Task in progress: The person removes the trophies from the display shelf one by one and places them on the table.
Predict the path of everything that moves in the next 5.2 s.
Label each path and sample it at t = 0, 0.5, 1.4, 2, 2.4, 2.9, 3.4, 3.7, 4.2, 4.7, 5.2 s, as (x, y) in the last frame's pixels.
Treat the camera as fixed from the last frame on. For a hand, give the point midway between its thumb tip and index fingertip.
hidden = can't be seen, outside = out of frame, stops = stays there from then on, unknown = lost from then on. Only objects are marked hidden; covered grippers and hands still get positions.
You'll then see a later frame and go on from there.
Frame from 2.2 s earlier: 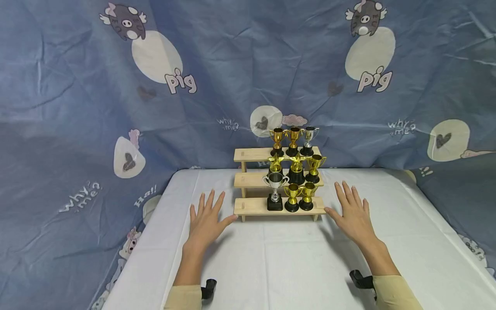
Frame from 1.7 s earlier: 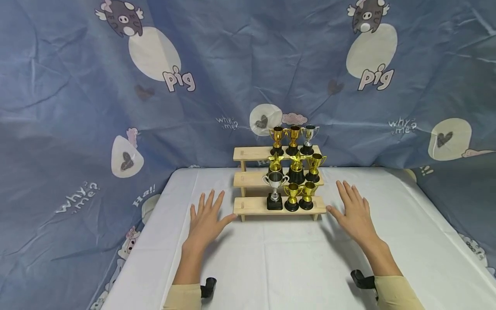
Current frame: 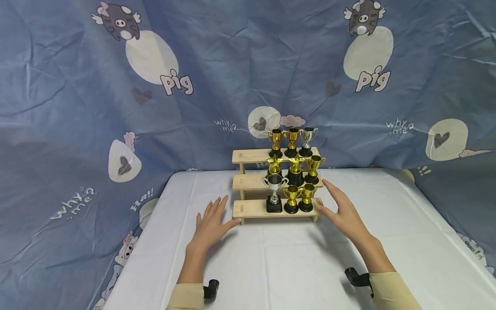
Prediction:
small gold cup trophy: (307, 198) (307, 198) (307, 198) (307, 198) (307, 198) (307, 198) (308, 196) (313, 194) (325, 191) (329, 185) (329, 180)
right hand: (314, 193) (311, 192) (305, 189) (303, 188) (302, 189) (301, 189) (303, 187) (309, 185) (320, 181) (326, 176) (323, 171)

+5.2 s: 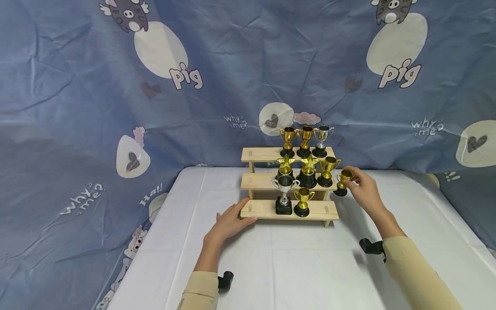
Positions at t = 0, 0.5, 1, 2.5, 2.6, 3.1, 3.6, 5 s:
right hand: (338, 173) (337, 171) (337, 171) (346, 172) (347, 171) (343, 173) (337, 178) (315, 190)

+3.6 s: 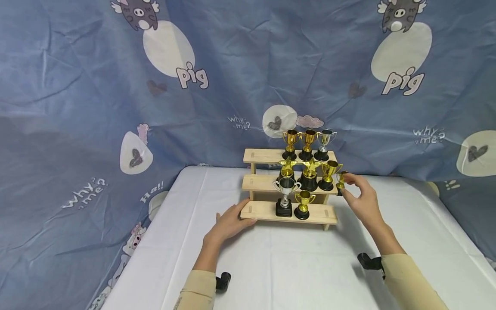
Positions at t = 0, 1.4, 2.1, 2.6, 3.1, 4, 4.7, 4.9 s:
small gold cup trophy with wide base: (303, 205) (303, 205) (303, 205) (303, 205) (304, 204) (310, 195) (323, 195) (329, 195)
right hand: (338, 182) (316, 193) (303, 194) (297, 193) (297, 194) (306, 184) (317, 181) (324, 181)

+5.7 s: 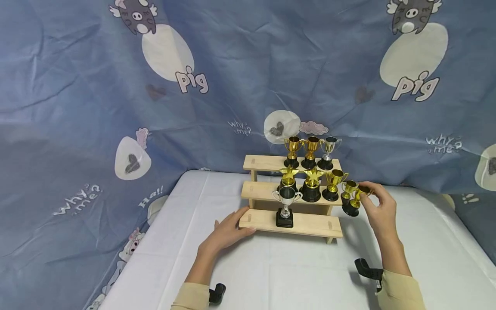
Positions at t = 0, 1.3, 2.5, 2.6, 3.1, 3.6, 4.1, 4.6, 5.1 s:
small gold cup trophy with wide base: (356, 201) (366, 196) stops
right hand: (355, 188) (364, 187) (372, 189) (371, 187) (355, 181) (328, 186) (305, 192) (286, 196) (284, 199)

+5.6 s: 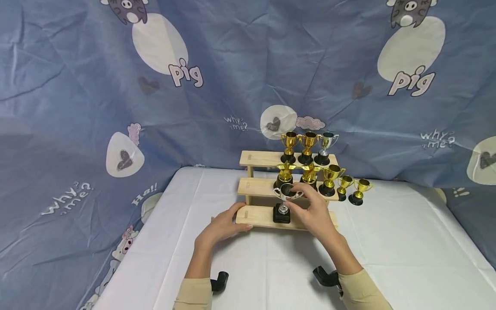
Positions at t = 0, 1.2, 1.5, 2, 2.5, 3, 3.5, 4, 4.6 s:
silver trophy with square base: (284, 204) (333, 201) (348, 199) (361, 198) (368, 197) (382, 195) (382, 192) stops
right hand: (282, 198) (329, 184) (345, 182) (359, 181) (368, 182) (381, 183) (382, 182) (382, 181) (381, 175)

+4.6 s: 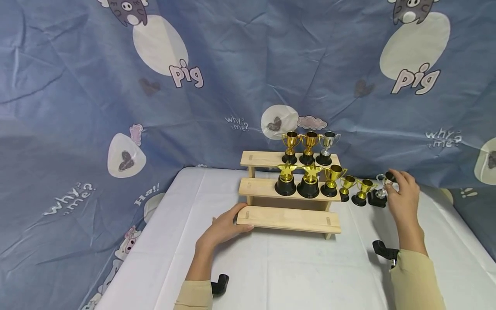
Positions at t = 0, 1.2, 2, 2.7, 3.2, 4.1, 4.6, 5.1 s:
taller gold cup trophy: (332, 181) (332, 181) (332, 181) (332, 181) (332, 181) (333, 182) (338, 183) (348, 185)
right hand: (384, 176) (381, 182) (357, 178) (339, 176) (333, 177) (334, 176) (340, 177) (351, 177)

